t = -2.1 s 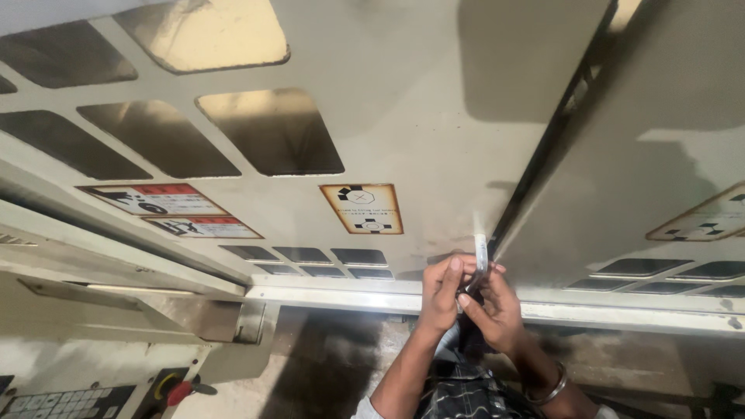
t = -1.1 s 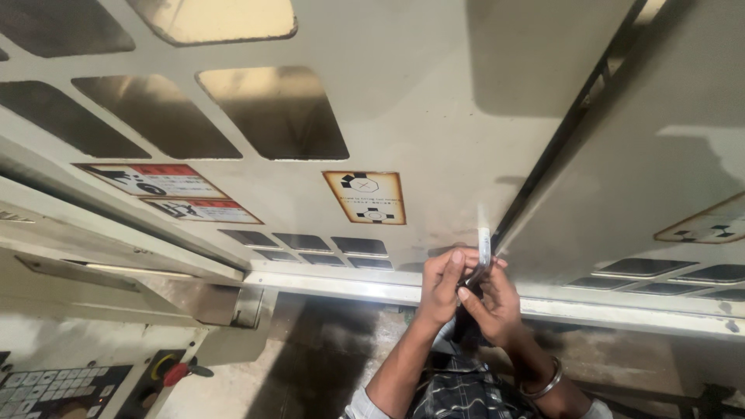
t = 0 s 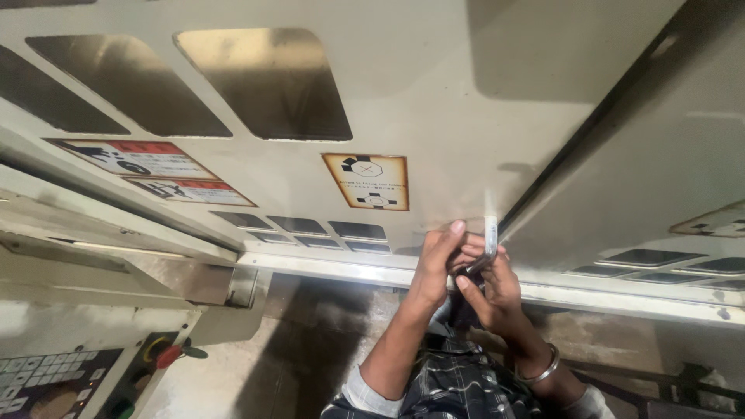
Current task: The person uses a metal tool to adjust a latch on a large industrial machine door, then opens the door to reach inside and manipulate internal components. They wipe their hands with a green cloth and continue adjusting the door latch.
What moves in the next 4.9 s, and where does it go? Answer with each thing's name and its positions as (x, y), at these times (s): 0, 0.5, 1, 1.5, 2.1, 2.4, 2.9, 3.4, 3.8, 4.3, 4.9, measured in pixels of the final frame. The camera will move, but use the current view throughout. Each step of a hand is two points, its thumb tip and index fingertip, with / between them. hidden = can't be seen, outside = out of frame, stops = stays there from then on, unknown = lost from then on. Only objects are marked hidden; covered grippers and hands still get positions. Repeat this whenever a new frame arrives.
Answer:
left hand: (453, 223)/(490, 246) (473, 230)/(496, 245) (462, 229)/(494, 246) (463, 224)/(497, 246) (473, 233)/(496, 247) (479, 231)/(498, 248) (455, 229)/(494, 247) (454, 228)/(497, 248) (468, 229)/(497, 249) (465, 232)/(496, 246) (464, 251)/(493, 243)

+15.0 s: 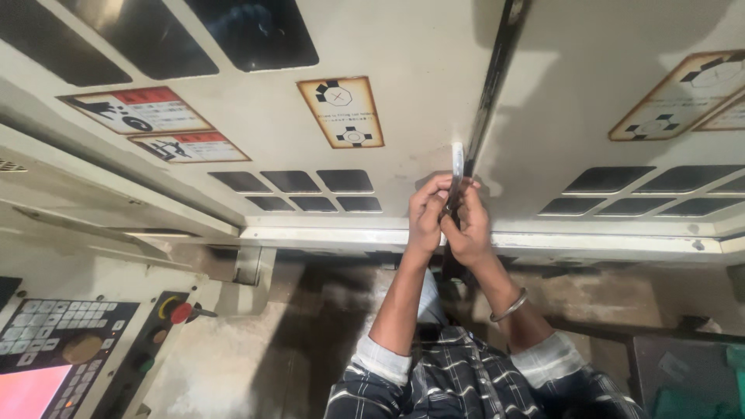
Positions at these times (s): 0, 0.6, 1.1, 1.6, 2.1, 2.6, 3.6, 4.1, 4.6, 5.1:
left hand: (443, 193)/(464, 184) (439, 185)/(460, 176) (438, 185)/(460, 175) (448, 177)/(465, 168) (456, 173)/(473, 166) (453, 170)/(469, 162) (452, 133)/(487, 170) (452, 155)/(477, 172) stops
right hand: (442, 214)/(444, 185) (438, 205)/(447, 171) (437, 204)/(445, 171) (445, 197)/(451, 177) (451, 197)/(455, 172) (447, 190)/(451, 170) (448, 195)/(456, 168) stops

